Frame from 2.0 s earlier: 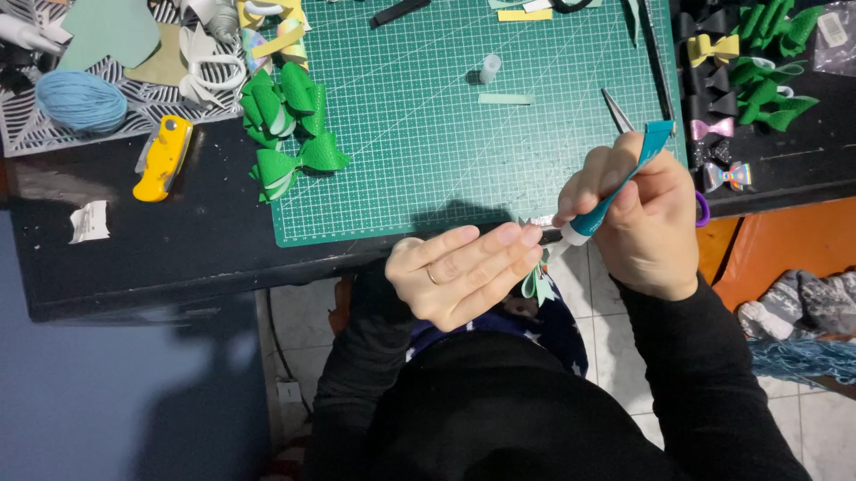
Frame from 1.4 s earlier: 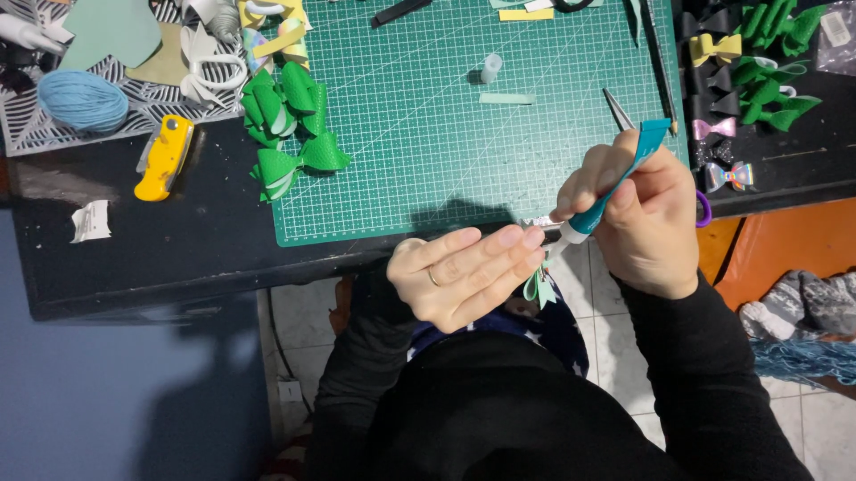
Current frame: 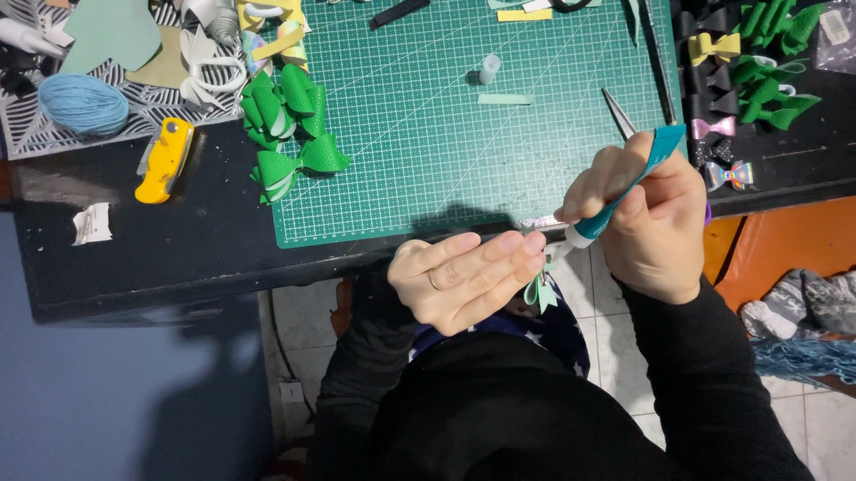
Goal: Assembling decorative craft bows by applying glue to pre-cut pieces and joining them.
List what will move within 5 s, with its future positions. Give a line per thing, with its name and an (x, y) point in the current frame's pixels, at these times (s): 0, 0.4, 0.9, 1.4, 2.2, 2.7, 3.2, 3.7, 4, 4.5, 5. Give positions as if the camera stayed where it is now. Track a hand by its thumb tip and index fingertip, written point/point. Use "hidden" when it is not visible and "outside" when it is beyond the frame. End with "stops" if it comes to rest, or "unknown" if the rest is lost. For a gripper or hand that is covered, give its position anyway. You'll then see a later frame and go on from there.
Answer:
teal glue tube: (619, 198) (617, 199) (568, 147) (533, 176) stops
small green bow with metal clip: (539, 274) (539, 273) (533, 266) (501, 248) (494, 244) (492, 225) (507, 222) (512, 222) (514, 220) (516, 221) (517, 227)
left hand: (512, 254)/(539, 247) (515, 254)/(539, 247) (528, 250)/(536, 246) (511, 241)/(509, 229) (519, 238)/(514, 222) (499, 221)/(509, 206) (507, 228)/(510, 209) (511, 228)/(513, 199) (510, 225)/(516, 198) (510, 225)/(521, 201) (520, 230)/(522, 207)
right hand: (630, 204)/(617, 203) (624, 206)/(611, 204) (564, 155)/(573, 139) (541, 222)/(510, 222) (527, 224)/(521, 242) (523, 212)/(521, 228) (530, 231)/(534, 223) (532, 228)/(541, 214) (531, 229)/(543, 215) (535, 228)/(550, 212) (535, 237)/(547, 218)

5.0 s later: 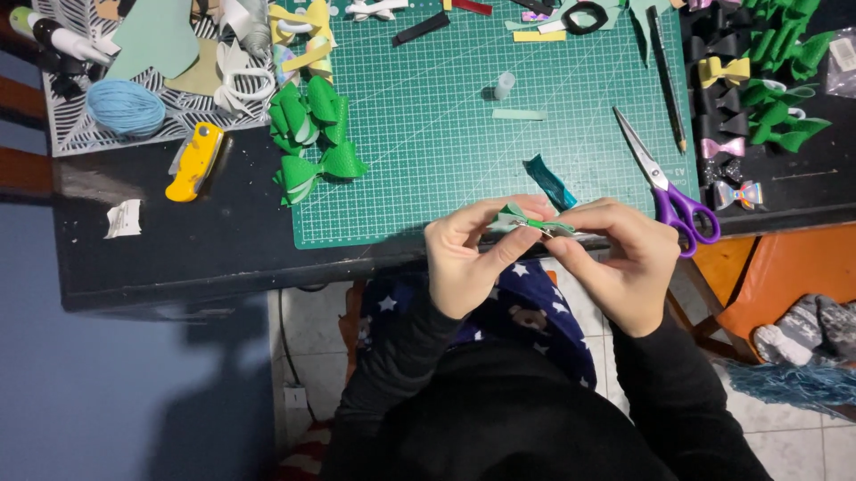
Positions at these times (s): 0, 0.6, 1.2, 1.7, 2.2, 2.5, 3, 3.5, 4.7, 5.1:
small green bow with metal clip: (535, 223) (534, 213) (540, 201) (746, 142) (788, 142) (758, 155) stops
green looped bow piece: (321, 168) (321, 168) (321, 168) (321, 168) (321, 168) (321, 168) (321, 168) (313, 180) (453, 127) (438, 136)
green looped bow piece: hidden hidden hidden hidden hidden hidden hidden hidden (440, 198) (440, 163)
left hand: (536, 230)/(539, 208) (516, 207)/(526, 189) (524, 202)/(521, 174) (500, 216)/(488, 162) (436, 256)/(442, 258) (415, 267)/(409, 260) (351, 223)/(341, 202) (316, 194)/(305, 179) (445, 126)/(438, 116) (415, 160)/(404, 139)
right hand: (550, 239)/(562, 221) (571, 209)/(560, 201) (555, 215)/(564, 182) (759, 160)/(789, 148) (797, 166)/(820, 163) (805, 177)/(832, 176) (584, 213)/(597, 208) (548, 193)/(579, 163) (478, 223)/(482, 172) (479, 188)/(483, 149)

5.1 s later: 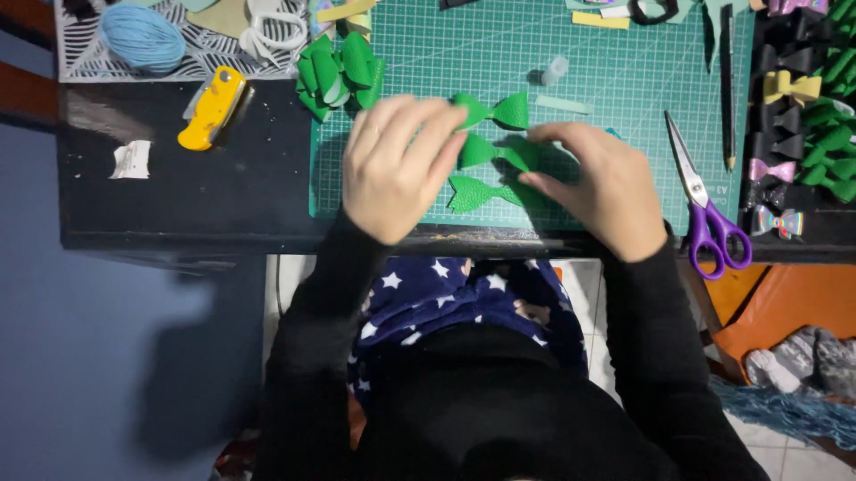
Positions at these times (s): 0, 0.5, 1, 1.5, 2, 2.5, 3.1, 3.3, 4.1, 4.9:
teal glue tube: (614, 135) (614, 135) (614, 135) (614, 135) hidden hidden (617, 151) (623, 149) (596, 164) (568, 167)
flat green bow tail piece: (495, 195) (503, 205) (498, 223) (509, 205) (510, 209) (510, 209) (519, 206) stops
flat green bow tail piece: hidden (496, 200) (495, 201) (398, 197) (398, 197) (409, 201) stops
left hand: (461, 140)/(455, 115) (472, 221)/(471, 187) (480, 235)/(473, 186) (394, 209)/(379, 193) (390, 201)/(356, 168) (466, 241)/(456, 223) (504, 262)/(498, 214) (505, 264)/(496, 215) (503, 259)/(492, 214) (519, 269)/(507, 210)
right hand: (523, 179)/(537, 137) (531, 219)/(538, 182) (527, 225)/(534, 209) (541, 216)/(536, 198) (512, 123)/(516, 95) (529, 120)/(516, 107) (617, 172)/(634, 161) (634, 166)/(648, 161) (629, 153)/(613, 154) (572, 178)/(566, 179)

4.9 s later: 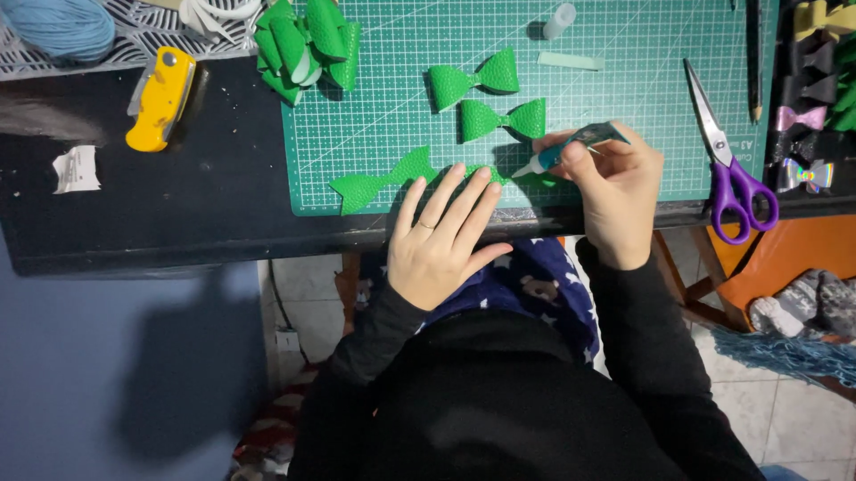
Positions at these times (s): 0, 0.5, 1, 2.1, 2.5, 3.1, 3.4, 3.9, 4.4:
teal glue tube: (568, 147) (563, 150) (563, 151) (570, 154) (610, 148) (654, 114) stops
green looped bow piece: (503, 120) (503, 120) (503, 120) (503, 120) (503, 120) (503, 120) (500, 119) (519, 171) (528, 160)
flat green bow tail piece: (510, 179) (510, 177) (511, 178) (513, 178) (514, 177) (507, 203) (508, 201) (513, 211) (525, 171)
left hand: (510, 246)/(494, 183) (508, 240)/(497, 182) (508, 239)/(497, 183) (508, 239)/(496, 184) (505, 241)/(492, 183) (468, 227)/(485, 192) (472, 214)/(483, 191) (487, 212)/(484, 201) (514, 177)/(504, 171)
right hand: (567, 142)/(560, 142) (558, 144)/(558, 142) (557, 148)/(558, 142) (566, 151)/(573, 154) (598, 151)/(597, 146) (573, 126)/(590, 95) (527, 146)/(534, 105) (550, 227)/(558, 146) (556, 178)/(574, 148)

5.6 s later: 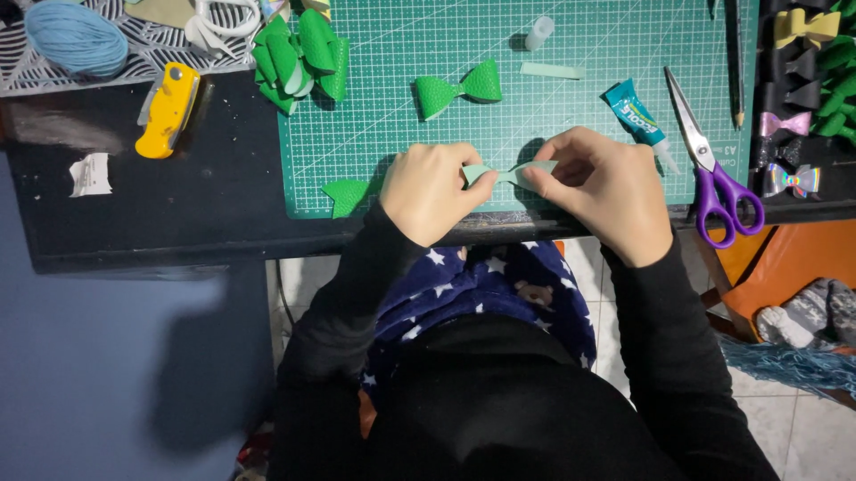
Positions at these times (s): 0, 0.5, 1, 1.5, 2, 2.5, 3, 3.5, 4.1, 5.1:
left hand: (495, 177)/(474, 175) (495, 175)/(473, 172) (494, 173)/(473, 166) (493, 174)/(470, 171) (488, 190)/(489, 180) (494, 216)/(493, 178) (510, 213)/(502, 179) (510, 219)/(502, 175) (511, 219)/(502, 176) (506, 209)/(502, 173)
right hand: (529, 173)/(547, 162) (526, 173)/(543, 161) (520, 177)/(532, 155) (536, 197)/(512, 175) (542, 202)/(511, 175) (542, 206)/(516, 179) (544, 205)/(523, 182) (544, 208)/(526, 183) (542, 214)/(524, 186) (566, 164)/(558, 152)

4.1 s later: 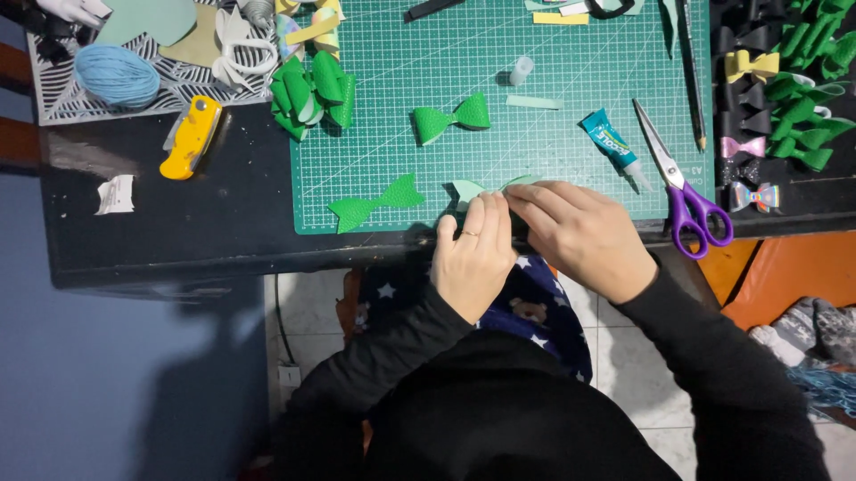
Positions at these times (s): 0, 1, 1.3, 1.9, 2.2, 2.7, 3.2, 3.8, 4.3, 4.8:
right hand: (529, 225)/(512, 200) (548, 181)/(540, 171) (557, 182)/(551, 174) (567, 183)/(561, 171) (566, 184)/(559, 171) (563, 182)/(557, 173) (562, 184)/(557, 173) (559, 185)/(553, 175) (511, 206)/(510, 194) (510, 201)/(508, 193)

